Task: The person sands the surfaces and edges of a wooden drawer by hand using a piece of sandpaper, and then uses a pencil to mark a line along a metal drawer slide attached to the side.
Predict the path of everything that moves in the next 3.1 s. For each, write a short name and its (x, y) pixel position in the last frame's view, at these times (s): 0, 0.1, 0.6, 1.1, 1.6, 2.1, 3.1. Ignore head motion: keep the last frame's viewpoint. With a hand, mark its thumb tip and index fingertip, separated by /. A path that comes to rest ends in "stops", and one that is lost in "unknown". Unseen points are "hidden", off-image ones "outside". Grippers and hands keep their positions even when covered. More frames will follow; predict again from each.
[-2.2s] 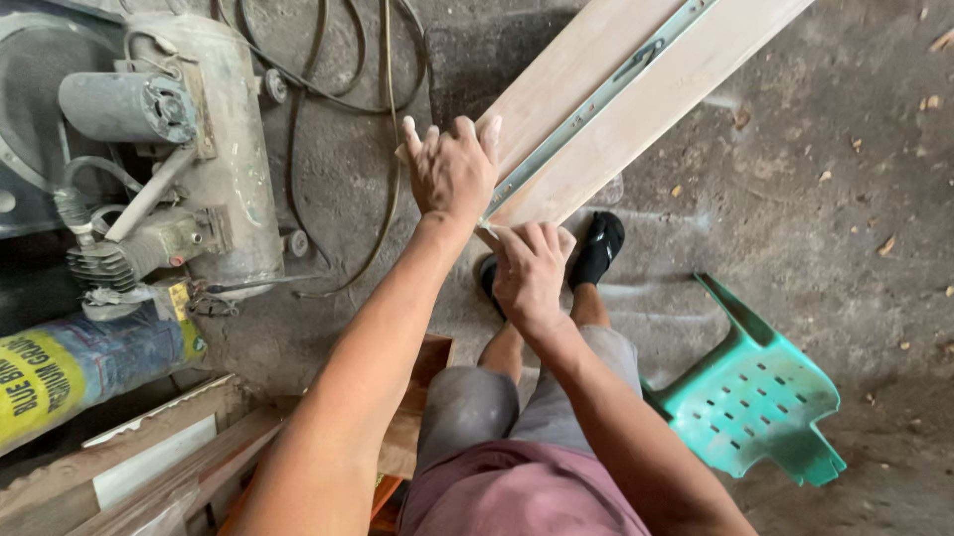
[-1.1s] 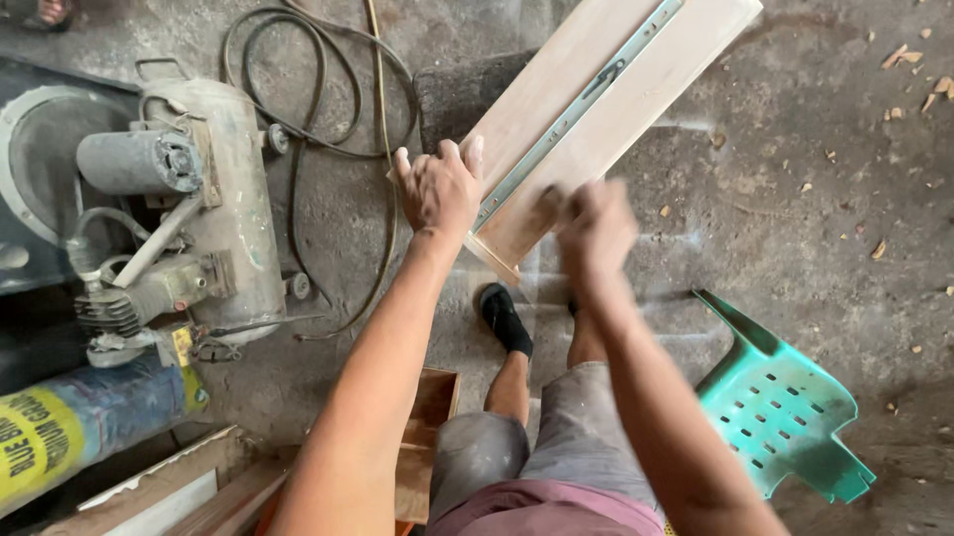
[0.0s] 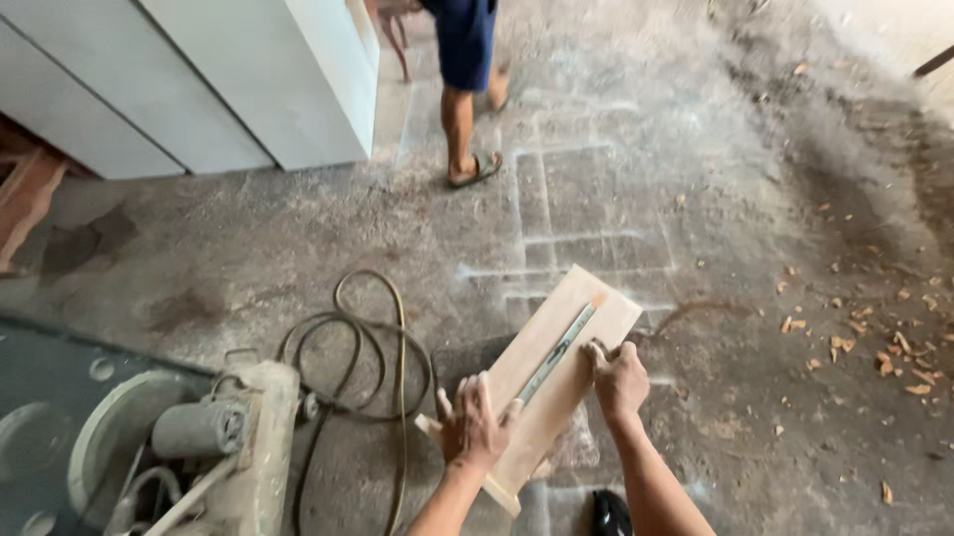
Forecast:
folded piece of sandpaper: (599, 351) (576, 387) (529, 414) (532, 415) (547, 436) (554, 393) (573, 391)
left hand: (512, 409)/(478, 381) (528, 403)/(485, 366) (512, 386)/(473, 356) (511, 390)/(472, 359) (510, 389)/(474, 360) (512, 378)/(476, 346) (523, 384)/(490, 355)
right hand: (589, 353)/(608, 367) (568, 378)/(587, 391) (532, 395)/(542, 401) (524, 412)/(543, 414) (536, 432)/(547, 381) (554, 388)/(557, 390) (569, 387)/(587, 402)

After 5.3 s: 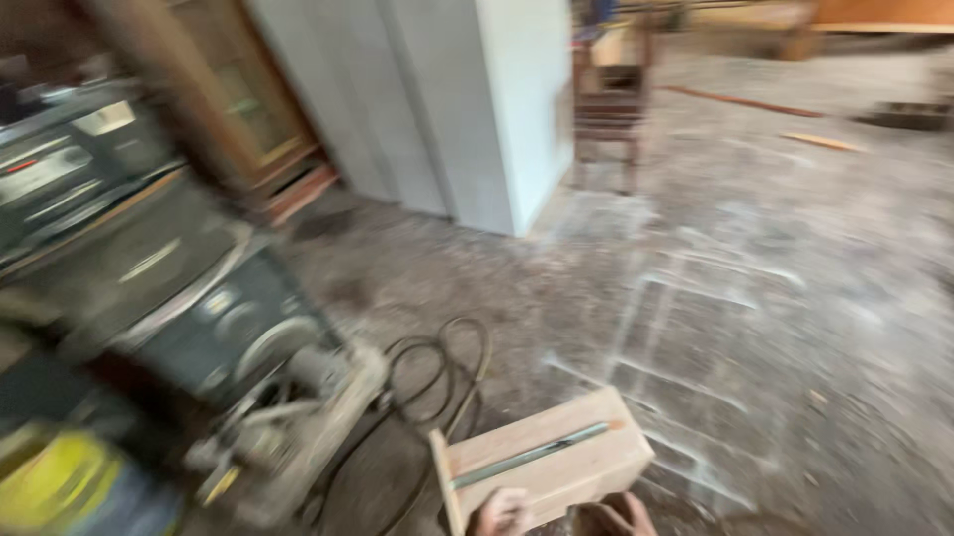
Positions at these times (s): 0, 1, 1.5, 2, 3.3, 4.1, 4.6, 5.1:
folded piece of sandpaper: hidden (671, 460) outside outside (527, 461) (500, 471) (504, 470) (539, 463)
left hand: (528, 512)/(520, 493) outside/(552, 511) outside outside (468, 440)/(449, 443) (449, 453)/(430, 463) stops

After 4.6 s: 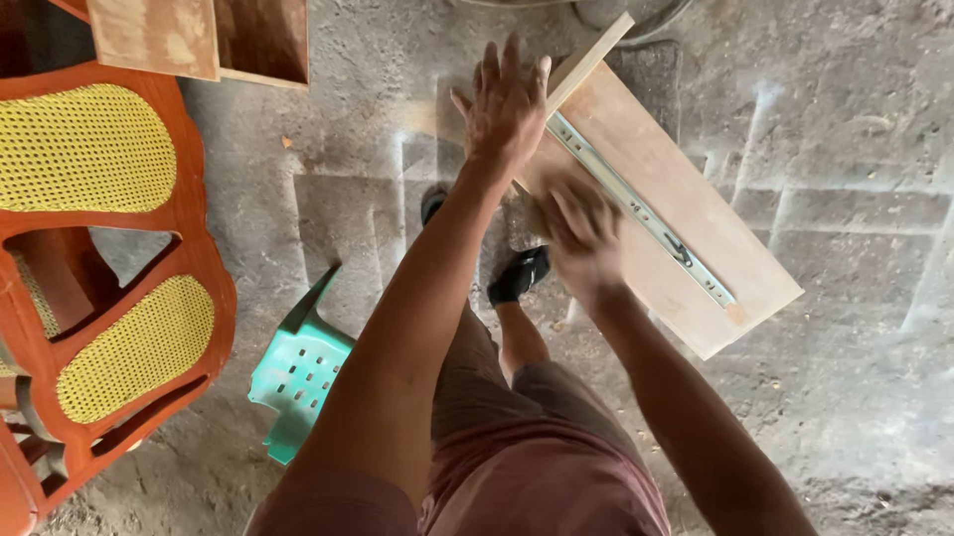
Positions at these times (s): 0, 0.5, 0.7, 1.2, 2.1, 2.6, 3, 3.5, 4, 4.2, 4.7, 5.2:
folded piece of sandpaper: (555, 198) (587, 240) (536, 177) (584, 221) (548, 195) (646, 266) (647, 285) (604, 204) (594, 209) (549, 173) (632, 238) (681, 299)
left hand: (540, 61)/(510, 31) (544, 57)/(509, 27) (544, 62)/(509, 31) (545, 60)/(510, 28) (547, 61)/(502, 26) (540, 57)/(491, 22) (542, 56)/(492, 21) (540, 46)/(496, 17) (552, 55)/(505, 12) (568, 85)/(521, 24) (565, 78)/(518, 20) (559, 72)/(514, 9)
right hand: (546, 218)/(546, 200) (548, 211)/(544, 192) (538, 203)/(531, 187) (559, 236)/(553, 221) (559, 241)/(537, 211) (634, 281)/(627, 261) (639, 284)/(657, 264) (586, 210)/(598, 198) (574, 199)/(584, 179) (564, 199)/(567, 173) (629, 257)/(624, 242) (677, 298)/(673, 285)

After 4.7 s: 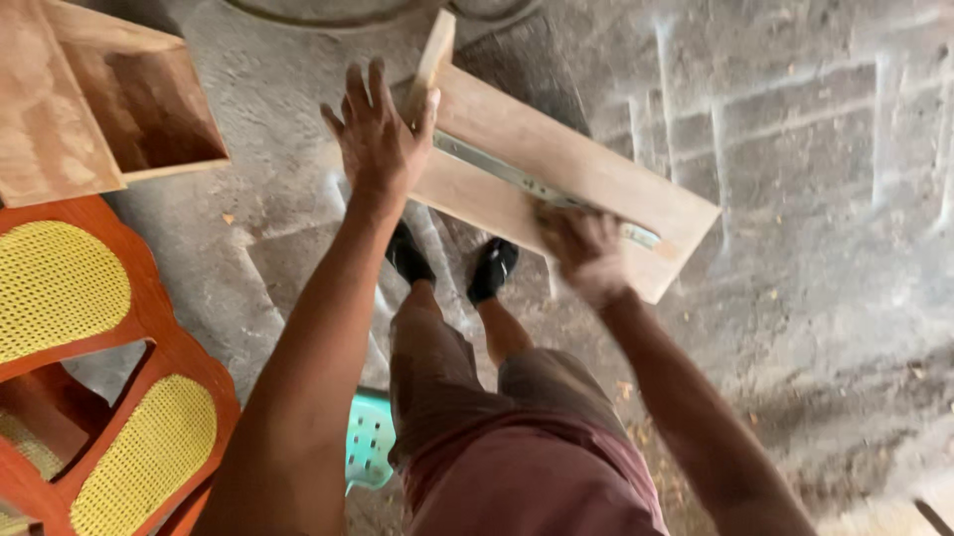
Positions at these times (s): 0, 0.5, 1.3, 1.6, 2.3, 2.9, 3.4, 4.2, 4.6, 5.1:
folded piece of sandpaper: (555, 217) (621, 260) (543, 249) (494, 236) (489, 225) (530, 220) (605, 267) (595, 277) (597, 271) (516, 294)
left hand: (432, 93)/(371, 55) (425, 89)/(364, 46) (471, 185)/(515, 112) (453, 184)/(494, 114) (433, 171)/(479, 102) (452, 154)/(500, 82) (441, 149)/(496, 82) (429, 143)/(481, 71) (424, 140)/(477, 71) (416, 139)/(466, 71)
right hand: (559, 236)/(547, 223) (617, 260)/(609, 249) (552, 235)/(547, 254) (501, 227)/(491, 243) (496, 216)/(484, 229) (533, 209)/(521, 215) (601, 244)/(585, 263) (587, 262)/(562, 279) (603, 278)/(579, 290) (545, 301)/(535, 295)

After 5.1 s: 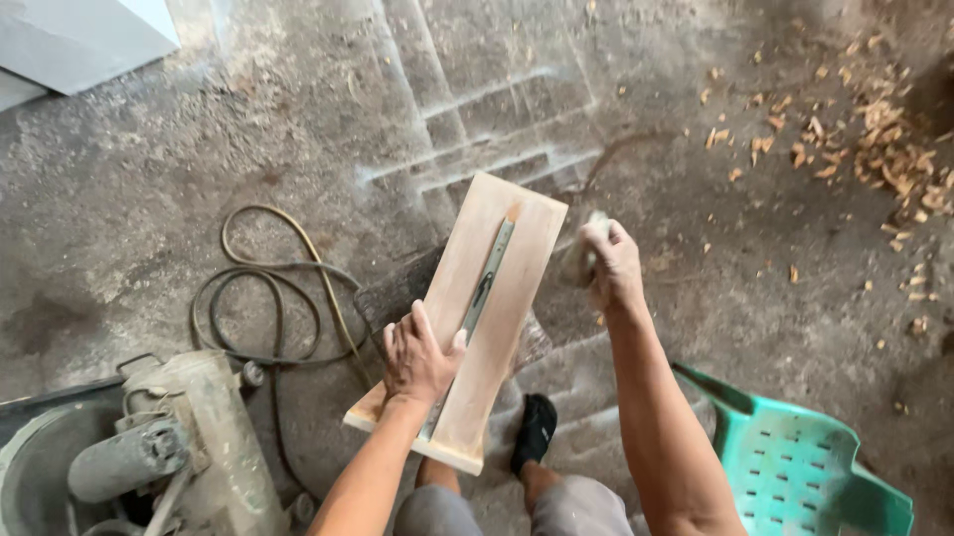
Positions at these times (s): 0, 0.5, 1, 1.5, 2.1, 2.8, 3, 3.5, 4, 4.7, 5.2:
folded piece of sandpaper: (587, 250) (539, 274) (535, 279) (532, 291) (581, 224) (563, 268) (580, 200) (568, 199) (511, 179) (631, 197) (628, 188)
left hand: (462, 336)/(414, 301) (471, 335)/(419, 306) (475, 328)/(415, 299) (475, 330)/(416, 298) (478, 328)/(418, 299) (481, 327)/(420, 298) (482, 331)/(422, 301) (480, 321)/(419, 291) (487, 330)/(424, 299) (476, 318)/(417, 294) (492, 279)/(429, 294)
right hand: (591, 224)/(588, 232) (551, 293)/(532, 273) (545, 292)/(527, 278) (545, 292)/(528, 271) (552, 245)/(561, 219) (552, 270)/(549, 239) (555, 222)/(561, 200) (539, 224)/(538, 205) (513, 208)/(502, 194) (633, 218)/(609, 194) (617, 213)/(597, 196)

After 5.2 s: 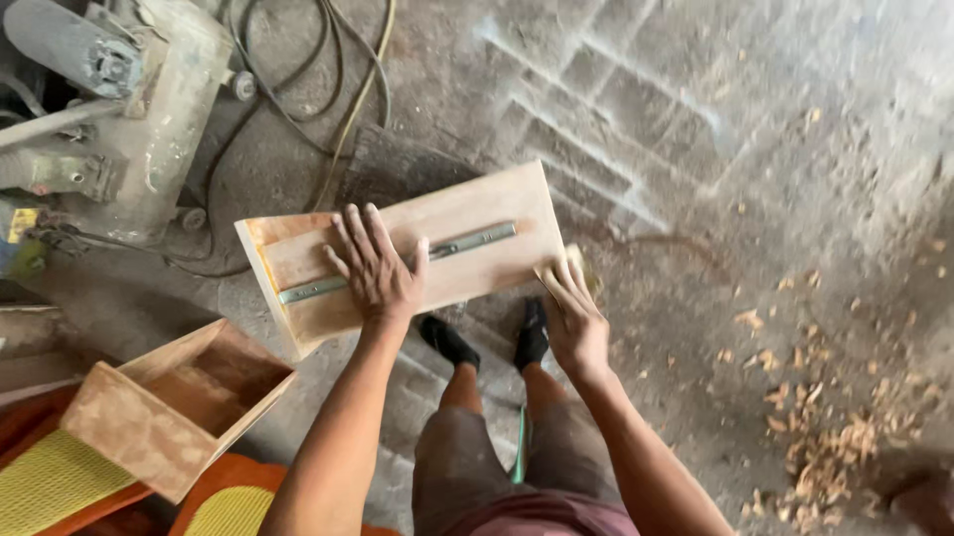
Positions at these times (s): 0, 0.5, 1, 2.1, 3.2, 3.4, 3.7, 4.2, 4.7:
folded piece of sandpaper: (577, 272) (559, 204) (537, 167) (530, 189) (505, 177) (540, 178) (547, 188) (572, 144) (551, 142)
left hand: (424, 233)/(364, 198) (430, 229)/(369, 198) (421, 229)/(369, 203) (425, 232)/(381, 220) (430, 226)/(376, 213) (429, 223)/(377, 212) (426, 223)/(372, 210) (424, 219)/(372, 205) (422, 203)/(368, 190)
right hand: (551, 281)/(551, 256) (539, 218)/(524, 208) (533, 171)/(534, 169) (511, 203)/(520, 183) (508, 188)/(509, 161) (550, 193)/(549, 163) (541, 197)/(542, 170) (568, 143)/(587, 141) (547, 154)/(574, 155)

